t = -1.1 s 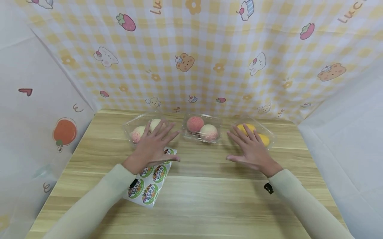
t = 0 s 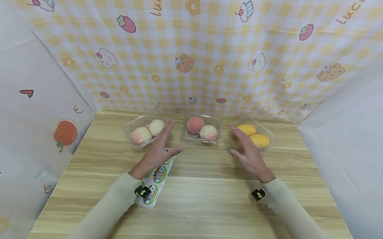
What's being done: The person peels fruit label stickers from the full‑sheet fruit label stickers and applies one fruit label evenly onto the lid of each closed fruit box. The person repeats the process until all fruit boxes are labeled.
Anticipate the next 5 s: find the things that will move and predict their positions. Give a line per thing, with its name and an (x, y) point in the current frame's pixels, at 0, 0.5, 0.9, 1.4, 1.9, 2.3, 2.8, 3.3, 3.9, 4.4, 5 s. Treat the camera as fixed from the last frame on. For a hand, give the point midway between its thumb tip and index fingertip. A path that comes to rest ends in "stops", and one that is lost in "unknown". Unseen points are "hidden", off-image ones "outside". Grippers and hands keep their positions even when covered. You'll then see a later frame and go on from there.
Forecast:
left hand: (176, 134) (180, 128) (177, 126) (177, 127) (177, 128) (180, 130) (180, 133) (179, 134) (180, 137) (180, 139) (181, 142)
right hand: (229, 139) (226, 135) (223, 133) (221, 134) (220, 134) (220, 134) (219, 134) (219, 135) (219, 136) (220, 136) (221, 139)

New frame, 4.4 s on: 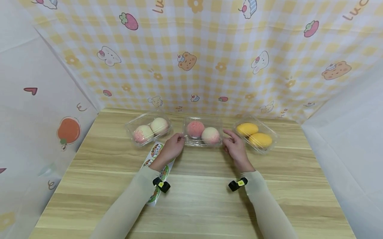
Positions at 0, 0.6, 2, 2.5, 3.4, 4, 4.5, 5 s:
clear plastic box with a pink peach and a pale peach: (203, 132) (203, 135) (203, 142) (203, 138) stops
left hand: (182, 137) (182, 140) (182, 150) (174, 153) (153, 160) (154, 162) stops
right hand: (222, 135) (223, 138) (224, 149) stops

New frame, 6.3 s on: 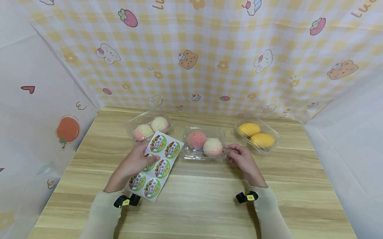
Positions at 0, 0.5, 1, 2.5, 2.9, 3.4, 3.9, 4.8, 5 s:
sheet of fruit label stickers: (156, 166) (170, 158) (184, 154) (198, 159) (200, 162) stops
oval green fruit label sticker: (157, 143) (169, 137) (184, 134) (200, 140) (202, 143) (203, 144) stops
left hand: (157, 151) (168, 146) (183, 145) (199, 144) (203, 146) (204, 147) stops
right hand: (225, 151) (225, 151) (225, 152) (217, 135) (206, 138) stops

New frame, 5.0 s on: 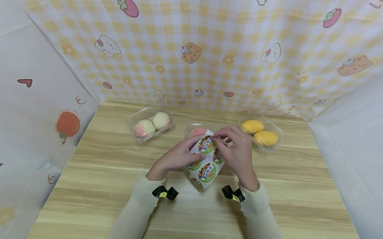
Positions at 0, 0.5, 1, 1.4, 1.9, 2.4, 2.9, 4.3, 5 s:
sheet of fruit label stickers: (203, 161) (202, 162) (204, 165) (205, 166) (206, 167) (204, 165) (201, 163) (195, 161) (176, 175)
oval green fruit label sticker: (206, 145) (205, 146) (203, 153) (204, 153) (204, 154) (202, 152) (201, 150) (205, 145) (210, 143)
left hand: (207, 147) (206, 147) (204, 145) (201, 146) (198, 147) (197, 145) (194, 142) (184, 140) (162, 147)
right hand: (212, 138) (211, 140) (208, 143) (207, 144) (206, 145) (206, 146) (209, 145) (213, 143) (217, 141)

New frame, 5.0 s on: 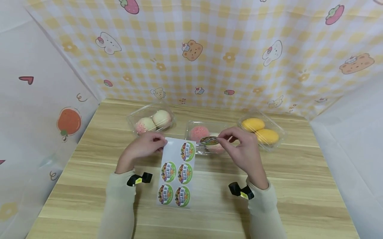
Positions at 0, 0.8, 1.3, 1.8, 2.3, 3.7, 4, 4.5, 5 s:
sheet of fruit label stickers: (177, 173) (162, 169) (171, 168) stops
left hand: (163, 145) (146, 144) (147, 144) (175, 134) (196, 139) (198, 134) stops

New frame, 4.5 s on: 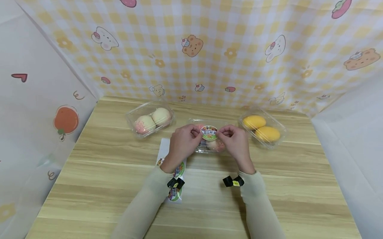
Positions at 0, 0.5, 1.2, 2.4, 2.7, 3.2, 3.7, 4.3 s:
left hand: (198, 134) (198, 134) (200, 136) (204, 135) (199, 133) (191, 132) (182, 141) (184, 147)
right hand: (216, 134) (216, 135) (213, 136) (209, 135) (213, 135) (221, 134) (228, 141) (228, 149)

